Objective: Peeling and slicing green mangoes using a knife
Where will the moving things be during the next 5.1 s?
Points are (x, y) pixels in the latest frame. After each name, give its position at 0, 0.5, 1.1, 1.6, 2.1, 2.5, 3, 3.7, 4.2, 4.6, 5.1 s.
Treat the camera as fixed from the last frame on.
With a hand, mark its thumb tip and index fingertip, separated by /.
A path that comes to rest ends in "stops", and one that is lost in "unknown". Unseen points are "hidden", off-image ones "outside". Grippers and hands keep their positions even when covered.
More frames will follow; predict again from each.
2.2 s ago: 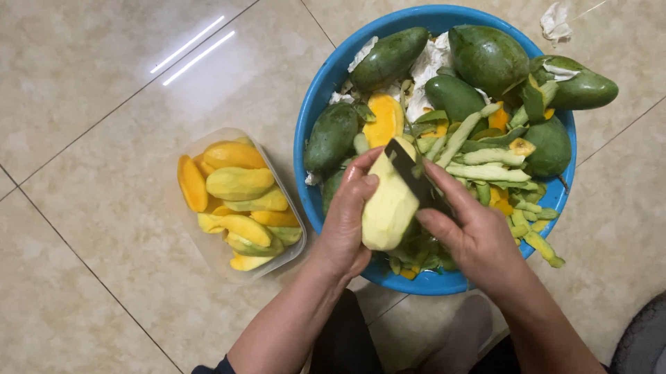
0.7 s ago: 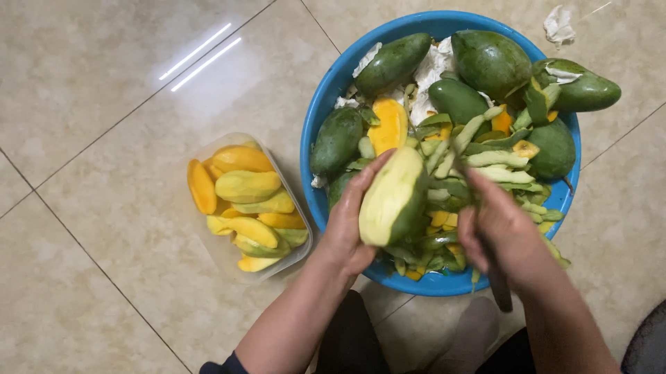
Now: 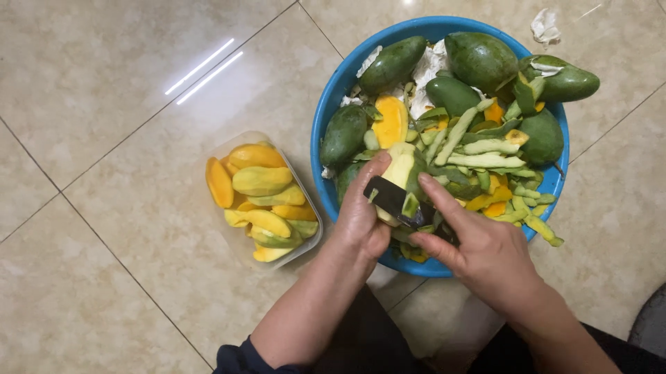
partly peeled green mango: (402, 179) (399, 180) (425, 221) (395, 198) (401, 191) (405, 169) (450, 174) (453, 156) (447, 163) (438, 167) (426, 172)
dark-bladed knife: (406, 207) (411, 211) (430, 141) (451, 133) (477, 121) (501, 148) (471, 215) (469, 191) (460, 157) (460, 149) (450, 151)
left hand: (380, 159)/(398, 154) (382, 163)/(388, 144) (421, 192)/(425, 184) (386, 170)/(408, 177) (400, 159)/(409, 167) (398, 136)/(410, 143) (441, 146)/(448, 164) (437, 138)/(452, 144) (436, 130)/(436, 139) (428, 134)/(422, 129) (419, 148)/(417, 134)
right hand: (420, 243)/(427, 180) (421, 245)/(428, 181) (425, 151)/(423, 152) (484, 140)/(487, 121) (496, 145)/(505, 104) (513, 168)/(494, 119) (464, 243)/(475, 183) (474, 224)/(476, 168) (460, 184)/(471, 127) (455, 174)/(462, 123) (443, 185)/(452, 128)

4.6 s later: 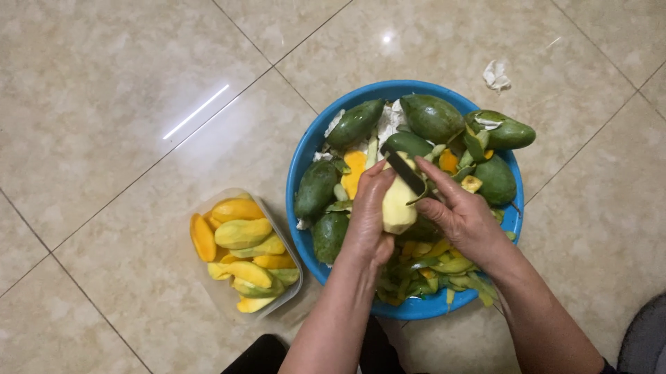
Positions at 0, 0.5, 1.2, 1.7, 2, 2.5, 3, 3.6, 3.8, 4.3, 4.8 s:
partly peeled green mango: (401, 197) (389, 202) (380, 197) (384, 189) (377, 190) (386, 198) (390, 200) (384, 197) (384, 200) (392, 208) (378, 222)
dark-bladed knife: (413, 181) (405, 183) (442, 224) (414, 220) (410, 217) (400, 175) (441, 195) (404, 207) (401, 193) (458, 190) (425, 213)
left hand: (387, 168)/(384, 162) (379, 182)/(381, 168) (362, 171)/(394, 179) (367, 173)/(388, 173) (363, 171)/(375, 173) (375, 180)/(383, 174) (373, 172)/(403, 169) (366, 176)/(378, 176) (371, 177)/(380, 178) (376, 190)/(395, 175) (364, 220)/(385, 191)
right hand: (409, 204)/(414, 157) (400, 215)/(406, 162) (448, 201)/(427, 219) (418, 251)/(423, 196) (409, 243)/(410, 189) (405, 197)/(404, 163) (453, 164)/(437, 219) (402, 230)/(407, 181) (396, 213)/(402, 166) (468, 167)/(434, 162) (428, 237)/(425, 191)

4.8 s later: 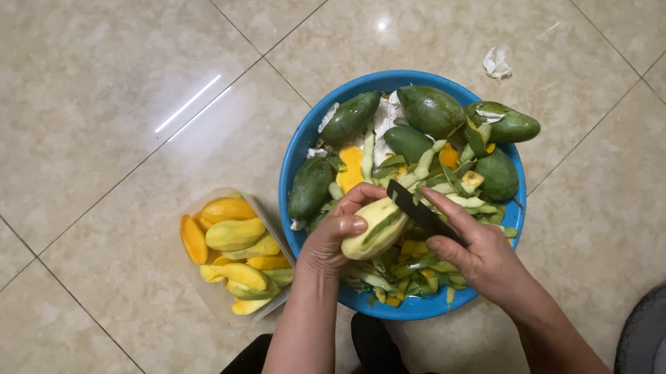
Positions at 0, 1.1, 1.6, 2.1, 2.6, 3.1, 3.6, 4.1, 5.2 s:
partly peeled green mango: (375, 229) (381, 227) (371, 201) (360, 206) (270, 206) (263, 209) (255, 210) (265, 216) (255, 241)
dark-bladed knife: (425, 217) (433, 220) (414, 240) (435, 199) (307, 257) (293, 248) (285, 242) (268, 240) (283, 223)
left hand: (361, 226)/(382, 195) (373, 247)/(385, 207) (353, 187)/(364, 158) (335, 196)/(351, 162) (239, 201)/(264, 187) (233, 210)/(245, 186) (224, 210)/(240, 185) (219, 207)/(246, 184) (219, 223)/(246, 225)
right hand: (428, 243)/(424, 194) (435, 229)/(429, 185) (427, 257)/(394, 205) (444, 197)/(413, 168) (324, 283)/(307, 221) (306, 269)/(285, 212) (298, 263)/(277, 204) (277, 249)/(248, 189) (276, 238)/(254, 192)

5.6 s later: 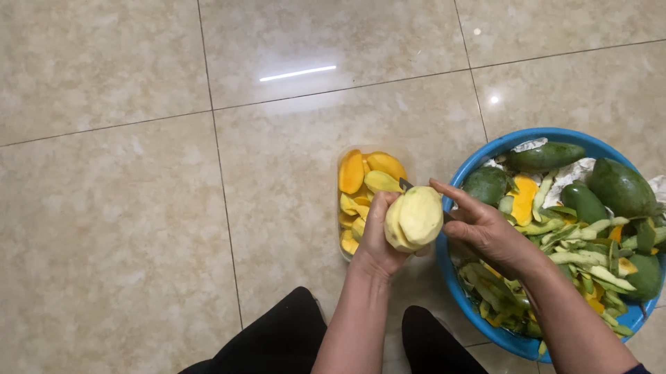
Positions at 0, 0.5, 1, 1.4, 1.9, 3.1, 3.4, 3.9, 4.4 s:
partly peeled green mango: (413, 218) (412, 224) (393, 231) (389, 243) (377, 254) (397, 209) (401, 204) (405, 205) (402, 210)
dark-bladed knife: (445, 215) (446, 219) (425, 227) (427, 251) (429, 278) (421, 277) (427, 270) (424, 258) (438, 254)
broad pale mango slice: hidden hidden hidden (388, 233) (378, 223) (358, 200) stops
left hand: (395, 189)/(411, 203) (393, 199)/(419, 206) (376, 207)/(405, 210) (370, 218)/(401, 220) (361, 236)/(392, 233) (372, 194)/(387, 184) (374, 189)/(393, 180) (380, 188)/(395, 179) (379, 188)/(400, 186)
right hand: (438, 225)/(430, 177) (440, 231)/(431, 189) (422, 242)/(415, 209) (416, 239)/(414, 222) (400, 235)/(406, 225) (427, 304)/(433, 247) (433, 296)/(444, 241) (423, 280)/(433, 227) (437, 278)/(446, 221)

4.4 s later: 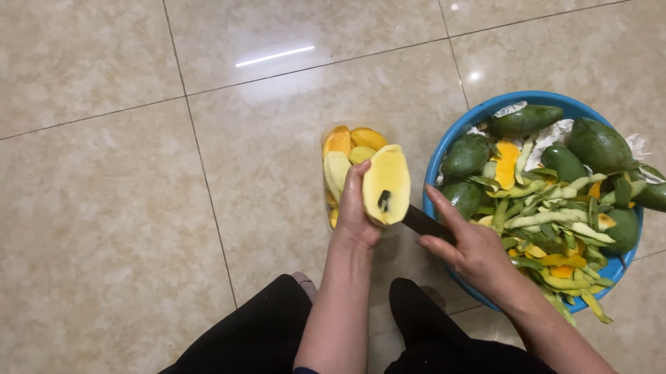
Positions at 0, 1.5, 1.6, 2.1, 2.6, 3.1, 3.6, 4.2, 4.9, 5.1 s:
partly peeled green mango: (385, 185) (335, 192) (337, 189) (358, 183) (371, 186) (383, 196) (386, 212) (335, 199) (362, 185) (376, 188)
dark-bladed knife: (421, 222) (405, 187) (406, 191) (409, 240) (398, 232) (405, 204) (386, 179) (405, 201) (390, 228) (381, 233)
thin pale mango slice: hidden (375, 181) (356, 173) stops
narrow curved mango slice: hidden hidden hidden hidden hidden hidden (381, 192) (373, 148) stops
left hand: (361, 164)/(382, 161) (310, 177)/(335, 172) (303, 175)/(338, 169) (337, 164)/(363, 159) (352, 166)/(376, 165) (363, 166)/(382, 168) (371, 172)/(388, 184) (315, 182)/(332, 180) (340, 162)/(355, 163) (364, 156)/(377, 170)
right hand: (422, 245)/(428, 189) (409, 207)/(400, 186) (407, 215)/(395, 196) (416, 269)/(413, 213) (409, 255)/(405, 204) (402, 220)/(397, 174) (388, 194)/(386, 161) (395, 199)/(397, 180) (398, 254)/(395, 200) (386, 261)/(388, 194)

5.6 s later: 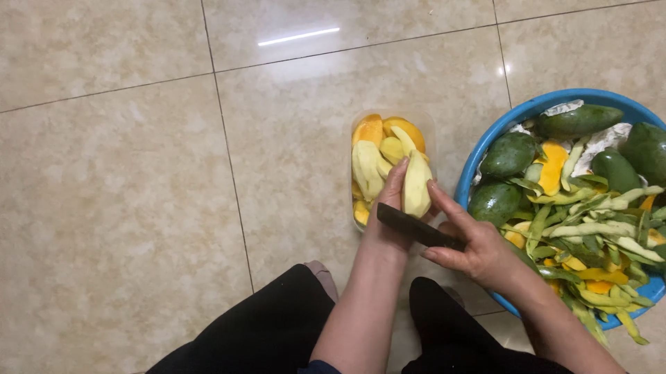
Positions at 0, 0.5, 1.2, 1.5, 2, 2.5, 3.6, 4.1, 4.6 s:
partly peeled green mango: (416, 185) (421, 196) (421, 199) (422, 198) (423, 199) (421, 200) (414, 207) (423, 211) (436, 207)
dark-bladed knife: (420, 231) (424, 236) (426, 241) (429, 236) (433, 225) (432, 235) (437, 219) (404, 190) (421, 175)
left hand: (404, 157)/(414, 167) (416, 159)/(427, 164) (419, 162)/(428, 162) (422, 159)/(430, 163) (412, 165)/(421, 171) (412, 163)/(422, 163) (403, 169)/(415, 167) (409, 172)/(424, 169) (410, 184)/(429, 157)
right hand: (426, 263)/(432, 192) (431, 266)/(428, 192) (436, 274)/(431, 193) (430, 269)/(426, 187) (426, 248)/(424, 182) (430, 261)/(429, 182) (436, 240)/(429, 192) (438, 238)/(430, 191) (451, 242)/(455, 174)

